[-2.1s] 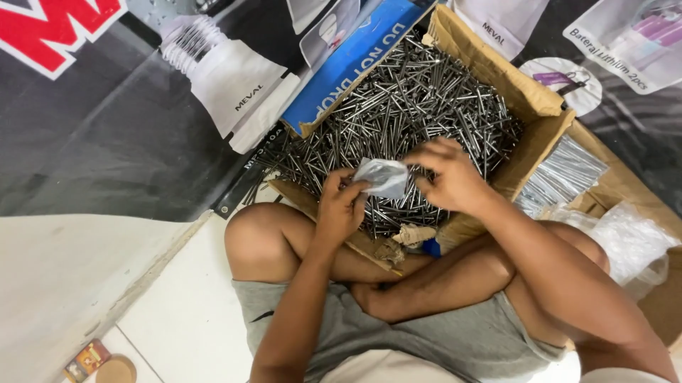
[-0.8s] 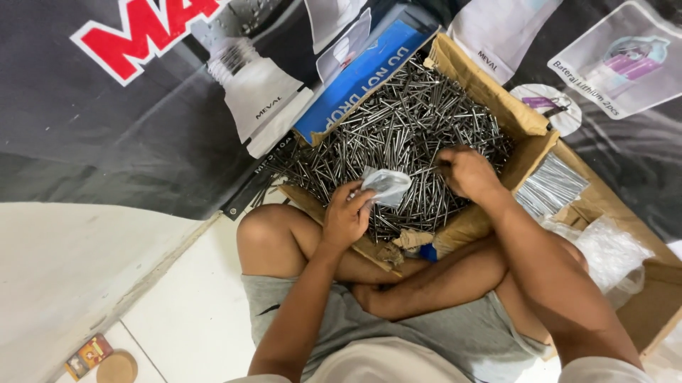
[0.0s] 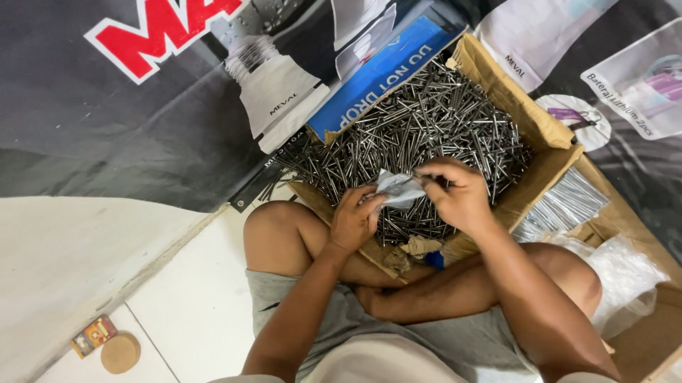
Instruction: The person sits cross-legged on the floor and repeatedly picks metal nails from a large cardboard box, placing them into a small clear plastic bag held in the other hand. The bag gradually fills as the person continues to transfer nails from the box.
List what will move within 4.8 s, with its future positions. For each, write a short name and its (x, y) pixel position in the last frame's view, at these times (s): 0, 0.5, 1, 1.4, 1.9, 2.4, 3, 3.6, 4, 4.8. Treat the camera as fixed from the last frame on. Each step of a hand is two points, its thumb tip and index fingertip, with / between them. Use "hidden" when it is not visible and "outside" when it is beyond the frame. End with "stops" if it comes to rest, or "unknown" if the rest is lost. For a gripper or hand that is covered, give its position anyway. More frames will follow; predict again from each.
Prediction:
pinch of metal nails: (417, 179) (391, 195) (392, 195) hidden hidden hidden hidden hidden hidden hidden
pinch of metal nails: hidden hidden hidden hidden hidden hidden (445, 170) hidden hidden (405, 193)
right hand: (419, 181)/(415, 173) (398, 203)/(396, 196) (398, 207)/(398, 192) (414, 196)/(410, 185) (432, 178)/(427, 170) (439, 199)/(436, 192) (444, 185)/(445, 173) (436, 198)/(432, 194) (423, 197)/(426, 172) (415, 197)/(410, 191)

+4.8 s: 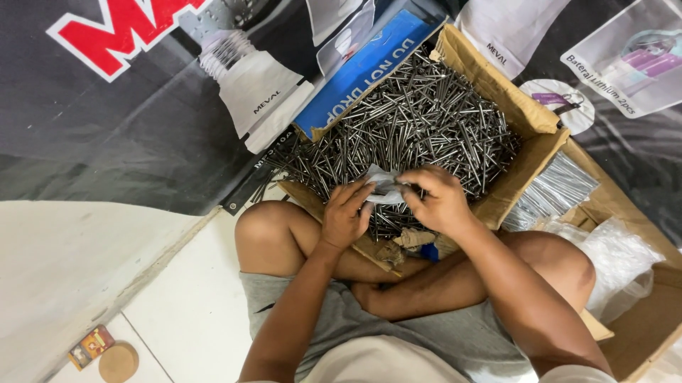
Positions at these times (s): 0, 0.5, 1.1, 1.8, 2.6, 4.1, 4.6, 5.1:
left hand: (371, 201)/(374, 184) (375, 203)/(374, 186) (373, 201)/(373, 184) (371, 200)/(372, 185) (365, 198)/(370, 183) (365, 199)/(369, 185) (374, 182)/(368, 177) (369, 182)/(367, 177)
right hand: (403, 186)/(397, 180) (398, 191)/(391, 185) (395, 195)/(393, 187) (397, 189)/(391, 187) (397, 192)/(381, 189) (391, 192)/(389, 181) (402, 189)/(395, 180) (392, 192)/(386, 182)

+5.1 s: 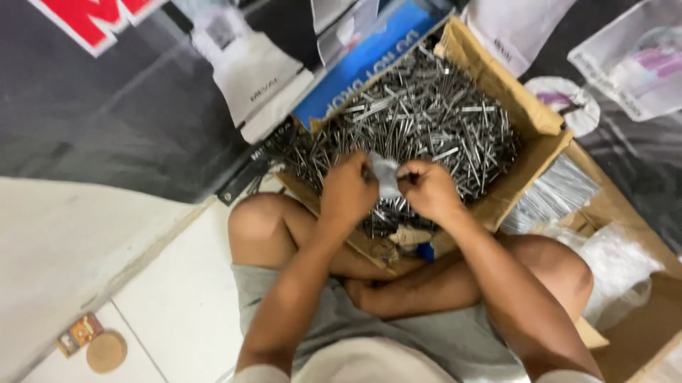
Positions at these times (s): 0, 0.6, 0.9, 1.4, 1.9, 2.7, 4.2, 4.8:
left hand: (373, 178)/(372, 173) (380, 172)/(364, 151) (372, 202)/(367, 166) (358, 189)/(364, 182) (358, 188)/(364, 172) (372, 176)/(369, 167) (359, 190)/(359, 179) (359, 179)/(360, 162)
right hand: (397, 190)/(391, 179) (405, 183)/(401, 170) (409, 181)/(404, 162) (406, 177)/(401, 167) (409, 176)/(404, 167) (402, 186)/(403, 175) (397, 191)/(390, 188) (403, 167)/(401, 166)

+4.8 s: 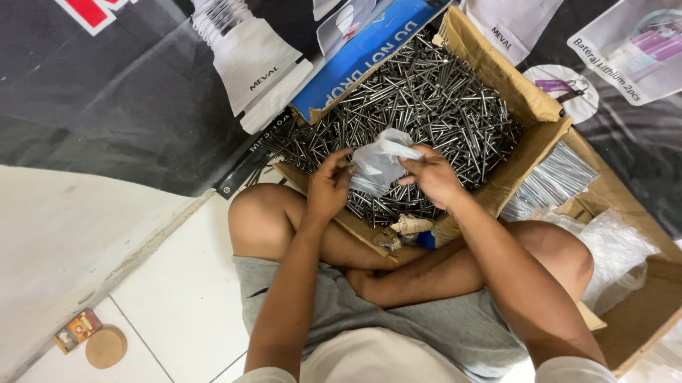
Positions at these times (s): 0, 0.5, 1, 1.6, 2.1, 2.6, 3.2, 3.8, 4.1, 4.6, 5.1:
small clear plastic bag: (379, 163) (375, 155) (371, 156) (368, 155) (365, 156) (367, 168) (380, 170) (383, 164) (385, 164) (381, 162) (377, 164)
left hand: (355, 171)/(356, 153) (348, 165)/(346, 158) (359, 180)/(347, 149) (351, 163)/(353, 163) (355, 174)/(349, 154) (354, 175)/(353, 163) (352, 181)/(359, 170) (356, 179)/(359, 162) (356, 181)/(359, 168) (354, 176)/(353, 163) (344, 163)/(332, 149)
right hand: (399, 158)/(397, 157) (383, 194)/(393, 151) (385, 195)/(387, 171) (388, 174)/(389, 175) (380, 186)/(382, 182) (388, 175)/(384, 180) (395, 183)/(394, 181) (399, 179)/(395, 174) (396, 178)/(399, 167) (393, 176)/(392, 171) (392, 181)/(390, 174)

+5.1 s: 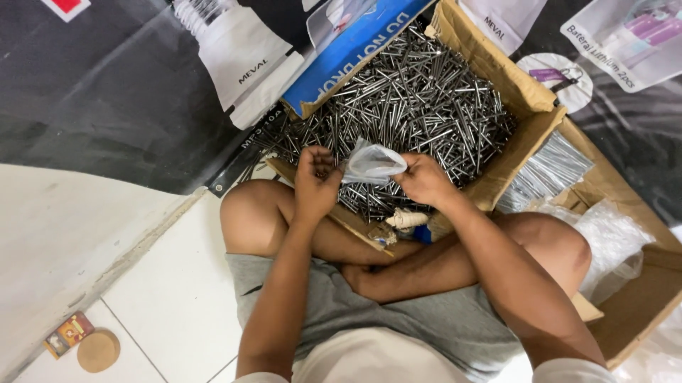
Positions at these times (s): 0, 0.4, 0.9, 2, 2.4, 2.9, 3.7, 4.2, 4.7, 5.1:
small clear plastic bag: (373, 164) (369, 163) (384, 154) (382, 155) (381, 156) (385, 156) (388, 156) (396, 143) stops
pinch of metal nails: hidden hidden hidden hidden hidden hidden hidden (431, 136) (455, 120) (409, 137)
left hand: (340, 164)/(327, 150) (356, 164)/(348, 158) (372, 150)/(366, 144) (374, 162)/(361, 148) (367, 160)/(359, 155) (372, 157)/(376, 144) (376, 158)/(367, 143) (380, 161)/(367, 150) (381, 156)/(389, 141) (381, 161)/(388, 151)
right hand: (388, 181)/(386, 174) (383, 210)/(386, 167) (398, 168)/(403, 156) (402, 158)/(398, 152) (400, 164)/(401, 153) (397, 178)/(395, 158) (417, 173)/(409, 156) (427, 146)/(425, 135) (454, 119)/(462, 112) (425, 142)/(422, 130)

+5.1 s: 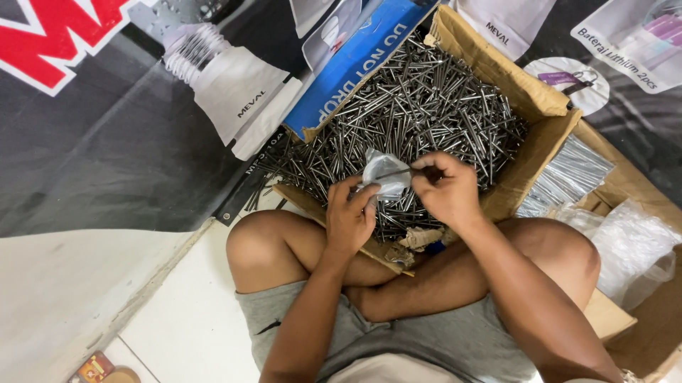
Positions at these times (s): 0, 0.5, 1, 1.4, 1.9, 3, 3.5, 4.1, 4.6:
pinch of metal nails: (399, 172) (388, 184) hidden hidden hidden hidden hidden hidden hidden
left hand: (372, 196)/(379, 186) (372, 198)/(380, 191) (358, 193)/(363, 187) (361, 190)/(363, 185) (373, 200)/(376, 196) (374, 193)/(375, 185) (365, 191)/(373, 178) (372, 188)/(375, 179) (370, 187)/(371, 183)
right hand: (415, 175)/(411, 164) (390, 192)/(384, 182) (399, 189)/(386, 181) (414, 178)/(407, 155) (416, 199)/(417, 194) (416, 161)/(415, 148) (428, 149)/(437, 134) (413, 151)/(420, 139) (427, 149)/(436, 140)

